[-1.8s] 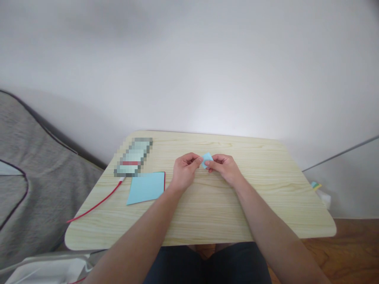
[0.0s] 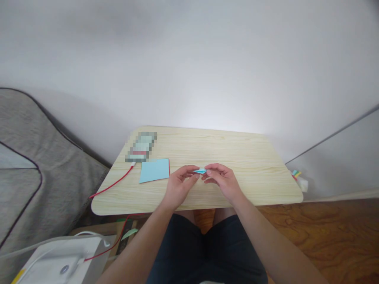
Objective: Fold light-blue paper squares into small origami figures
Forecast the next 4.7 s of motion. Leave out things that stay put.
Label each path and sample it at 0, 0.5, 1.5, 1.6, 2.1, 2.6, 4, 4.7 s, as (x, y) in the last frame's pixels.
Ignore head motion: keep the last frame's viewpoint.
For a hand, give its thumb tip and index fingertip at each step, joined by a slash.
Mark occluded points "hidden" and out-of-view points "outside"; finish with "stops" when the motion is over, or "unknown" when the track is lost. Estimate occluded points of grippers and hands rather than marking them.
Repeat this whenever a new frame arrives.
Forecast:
folded light-blue origami paper: (201, 171) (202, 173) (206, 182) (206, 183) (203, 184) stops
left hand: (200, 175)/(199, 170) (200, 175)/(198, 171) (203, 188)/(203, 182) (202, 187)/(204, 181) (199, 186)/(202, 186) (199, 183)/(197, 185) (199, 182)/(201, 180) (198, 182)/(202, 181)
right hand: (208, 172)/(206, 169) (208, 174)/(206, 171) (212, 187)/(208, 182) (211, 186)/(207, 181) (208, 187)/(206, 185) (207, 184)/(208, 184) stops

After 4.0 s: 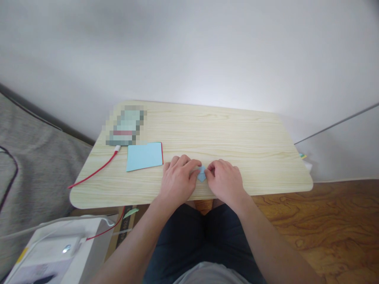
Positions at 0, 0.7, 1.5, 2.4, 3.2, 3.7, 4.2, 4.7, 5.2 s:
left hand: (198, 170)/(200, 168) (196, 170)/(201, 169) (194, 171)/(205, 167) (200, 166)/(199, 163) (199, 179)/(203, 178) (198, 177)/(198, 177) (199, 173)/(197, 176) (198, 173)/(196, 176) (198, 174)/(202, 172)
right hand: (208, 169)/(211, 173) (206, 170)/(210, 172) (210, 171)/(210, 171) (210, 168)/(213, 161) (213, 179)/(207, 176) (210, 175)/(211, 176) (210, 171)/(212, 174) (210, 172)/(213, 174) (214, 174)/(210, 173)

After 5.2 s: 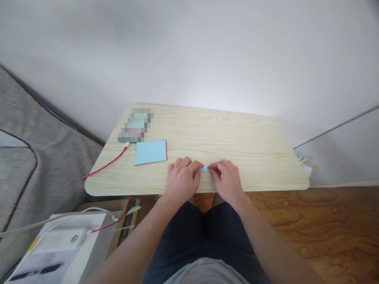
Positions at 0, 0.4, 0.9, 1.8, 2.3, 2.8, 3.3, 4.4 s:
folded light-blue origami paper: (204, 169) (203, 169) (202, 169) (204, 168) (204, 165) (205, 160) (204, 160) (205, 163)
left hand: (199, 170)/(202, 168) (200, 169)/(202, 168) (198, 169)/(202, 167) (197, 172)/(201, 168) (197, 167)/(200, 166) (201, 161)/(202, 160) (199, 161)/(201, 160) (201, 164)/(203, 163)
right hand: (213, 170)/(210, 170) (213, 174)/(206, 170) (211, 178)/(203, 172) (209, 175)/(206, 165) (207, 170)/(205, 165) (209, 163)/(208, 158) (210, 166)/(208, 163) (206, 168)/(208, 169)

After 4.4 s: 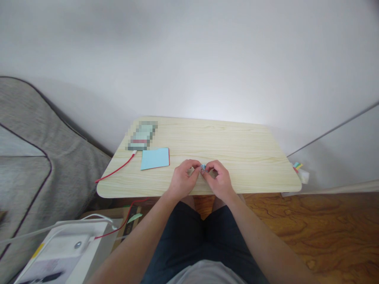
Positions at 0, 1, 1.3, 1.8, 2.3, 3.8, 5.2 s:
right hand: (204, 171)/(206, 172) (204, 170)/(201, 167) (207, 169)/(203, 166) (206, 170)/(205, 167) (205, 169)/(206, 168) (210, 166)/(209, 166) (208, 168)/(207, 166)

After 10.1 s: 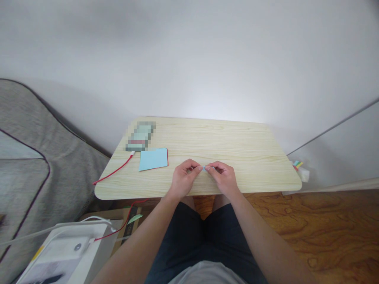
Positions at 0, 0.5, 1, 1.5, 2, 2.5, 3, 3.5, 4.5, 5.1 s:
left hand: (202, 167)/(201, 170) (201, 165)/(200, 167) (200, 164)/(200, 162) (200, 165)/(200, 163) (200, 166)/(201, 165) (201, 167)/(202, 167) (201, 168)/(203, 168) (202, 167)/(205, 163) (201, 167)/(204, 164) (200, 165)/(200, 156)
right hand: (208, 167)/(207, 168) (210, 164)/(209, 168) (209, 164)/(209, 160) (212, 159)/(210, 162) (211, 166)/(210, 165) (210, 167)/(208, 165) (208, 167)/(208, 167) (207, 167)/(207, 166) (214, 167)/(210, 165) (217, 162)/(213, 161)

